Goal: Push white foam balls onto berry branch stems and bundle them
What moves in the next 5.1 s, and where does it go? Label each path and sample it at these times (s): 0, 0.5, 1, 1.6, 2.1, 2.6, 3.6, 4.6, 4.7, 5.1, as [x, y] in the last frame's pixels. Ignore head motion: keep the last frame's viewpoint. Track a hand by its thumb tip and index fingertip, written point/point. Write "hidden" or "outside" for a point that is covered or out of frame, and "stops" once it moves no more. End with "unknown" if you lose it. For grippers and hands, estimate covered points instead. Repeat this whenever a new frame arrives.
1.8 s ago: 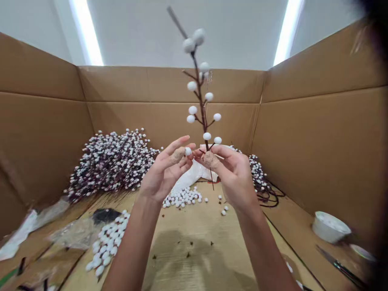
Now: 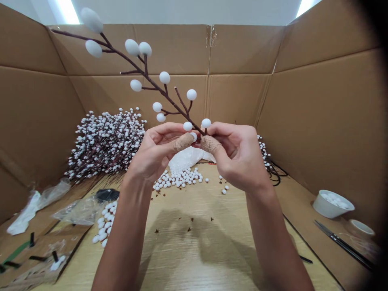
brown berry branch with white balls: [165, 95] [163, 98] [166, 96] [159, 90] [127, 104] [97, 118] [138, 130] [189, 134] [189, 135] [188, 138]
left hand: [193, 139]/[187, 129] [192, 140]/[187, 131] [195, 141]/[191, 135] [185, 138]/[181, 127] [141, 115]/[151, 116] [116, 121]/[118, 128] [151, 139]/[148, 146] [209, 150]/[195, 157] stops
right hand: [200, 142]/[199, 148] [199, 142]/[200, 151] [200, 143]/[200, 149] [191, 140]/[189, 147] [169, 157]/[162, 152] [149, 165]/[149, 162] [165, 154]/[169, 148] [213, 132]/[214, 131] [210, 133]/[211, 132] [204, 136]/[205, 136]

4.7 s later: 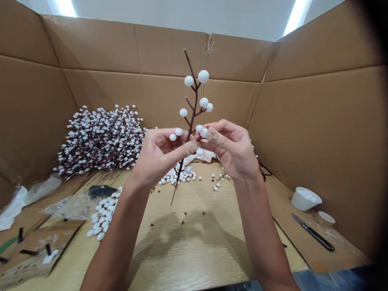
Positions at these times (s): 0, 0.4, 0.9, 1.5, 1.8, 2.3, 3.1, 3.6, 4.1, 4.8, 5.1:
brown berry branch with white balls: [189, 133] [188, 136] [185, 136] [145, 119] [152, 122] [126, 141] [108, 149] [116, 149] [155, 157] [185, 159] [183, 158]
white foam ball: [204, 133] [200, 132] [195, 130] hidden hidden hidden hidden hidden hidden hidden hidden
white foam ball: hidden hidden hidden hidden hidden hidden hidden hidden [182, 136] [206, 121] [202, 124]
left hand: [207, 147]/[195, 153] [208, 147]/[194, 154] [204, 146]/[194, 149] [148, 117]/[156, 118] [93, 97]/[143, 109] [107, 105]/[112, 109] [105, 114]/[103, 114] [117, 120]/[114, 121] [165, 129]/[163, 129] [198, 136]/[194, 129] [199, 135]/[195, 133]
right hand: [207, 133]/[208, 132] [202, 134]/[202, 135] [196, 136]/[196, 136] [165, 187]/[164, 187] [164, 185]/[165, 186] [149, 205]/[152, 203] [135, 193]/[137, 202] [136, 212]/[131, 215] [184, 137]/[184, 135] [211, 123]/[205, 119] [206, 125]/[201, 121]

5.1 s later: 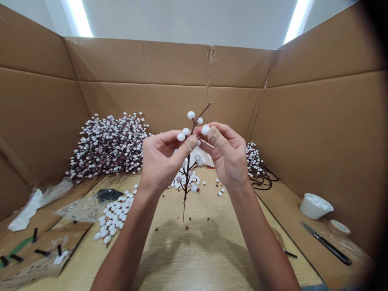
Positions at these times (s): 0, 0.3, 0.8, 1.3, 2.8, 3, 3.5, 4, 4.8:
brown berry branch with white balls: [188, 162] [186, 163] [188, 163] [175, 166] [127, 178] [138, 177] [184, 180] [192, 181] [186, 185]
white foam ball: [206, 130] [201, 132] [201, 131] [180, 148] hidden hidden hidden hidden hidden
white foam ball: hidden hidden hidden hidden hidden [162, 161] [213, 135] [216, 138] [207, 142]
left hand: [203, 140]/[199, 139] [204, 140]/[200, 137] [199, 147]/[195, 137] [179, 133]/[179, 135] [140, 134]/[140, 138] [153, 134]/[154, 137] [199, 145]/[197, 145] [215, 152]/[210, 151] [203, 153]/[206, 153]
right hand: [209, 131]/[205, 127] [205, 133]/[202, 130] [206, 133]/[205, 129] [182, 153]/[182, 144] [140, 198]/[144, 192] [157, 180]/[161, 169] [214, 138]/[212, 131] [219, 141]/[215, 135] [208, 145]/[205, 138]

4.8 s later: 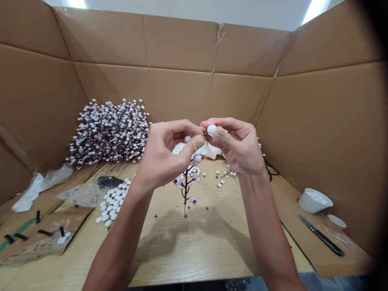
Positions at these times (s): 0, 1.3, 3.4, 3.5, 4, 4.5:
brown berry branch with white balls: [186, 175] [186, 164] hidden hidden hidden hidden
white foam ball: [212, 129] [192, 114] hidden hidden hidden hidden
left hand: [206, 141]/[210, 141] [188, 124]/[192, 123] [91, 104]/[83, 115] [106, 102]/[97, 113] [185, 123]/[173, 143] [212, 134]/[197, 154]
right hand: [213, 133]/[209, 125] [211, 152]/[196, 129] unknown

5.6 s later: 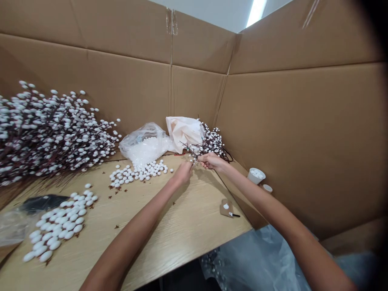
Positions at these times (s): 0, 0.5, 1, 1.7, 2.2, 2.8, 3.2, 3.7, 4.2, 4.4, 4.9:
brown branch with bare tips and small white balls: [194, 152] [188, 152] [171, 145] [158, 158] [162, 158] [164, 158] [164, 158] [164, 158] [163, 159] [166, 159] [188, 164]
left hand: [192, 167]/[194, 170] [194, 168]/[193, 166] [179, 207]/[184, 202] [170, 201]/[170, 206] [171, 201]/[172, 203] [171, 203]/[173, 203] [171, 202]/[173, 203] [171, 203]/[173, 204] [171, 202]/[173, 203] [172, 203]/[174, 203] [174, 213]/[180, 211]
right hand: [197, 159]/[199, 161] [194, 165]/[193, 168] [170, 171]/[169, 170] [162, 181]/[151, 184] [160, 184]/[151, 187] [159, 187]/[151, 189] [158, 187]/[151, 189] [158, 187]/[151, 190] [157, 186]/[150, 190] [159, 182]/[153, 186] [243, 202]/[242, 202]

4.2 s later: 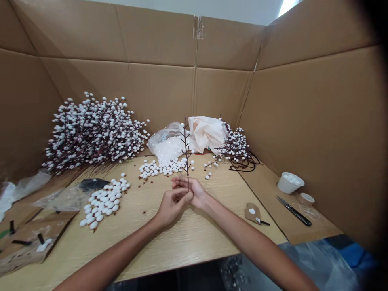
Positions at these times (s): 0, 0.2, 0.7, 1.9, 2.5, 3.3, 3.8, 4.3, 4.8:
brown branch with bare tips and small white balls: [186, 153] [189, 152] [210, 159] [224, 176] [223, 179] [224, 181] [224, 179] [220, 175] [206, 164]
small black glue applicator stick: [264, 222] [264, 222] [264, 222] [297, 174] [277, 175] [276, 201] [270, 217] [274, 224] [274, 224]
left hand: [193, 194]/[194, 196] [194, 195]/[195, 196] [196, 206]/[201, 204] [197, 211]/[204, 213] [197, 211]/[204, 214] [198, 211]/[205, 214] [199, 212]/[205, 215] [204, 218]/[207, 221] [194, 213]/[201, 187]
right hand: [179, 178]/[174, 181] [182, 174]/[177, 177] [273, 205]/[272, 206] [306, 184]/[310, 178] [284, 183]/[288, 178] [284, 206]/[280, 204] [278, 220]/[271, 221] [232, 218]/[229, 200] [202, 200]/[199, 206]

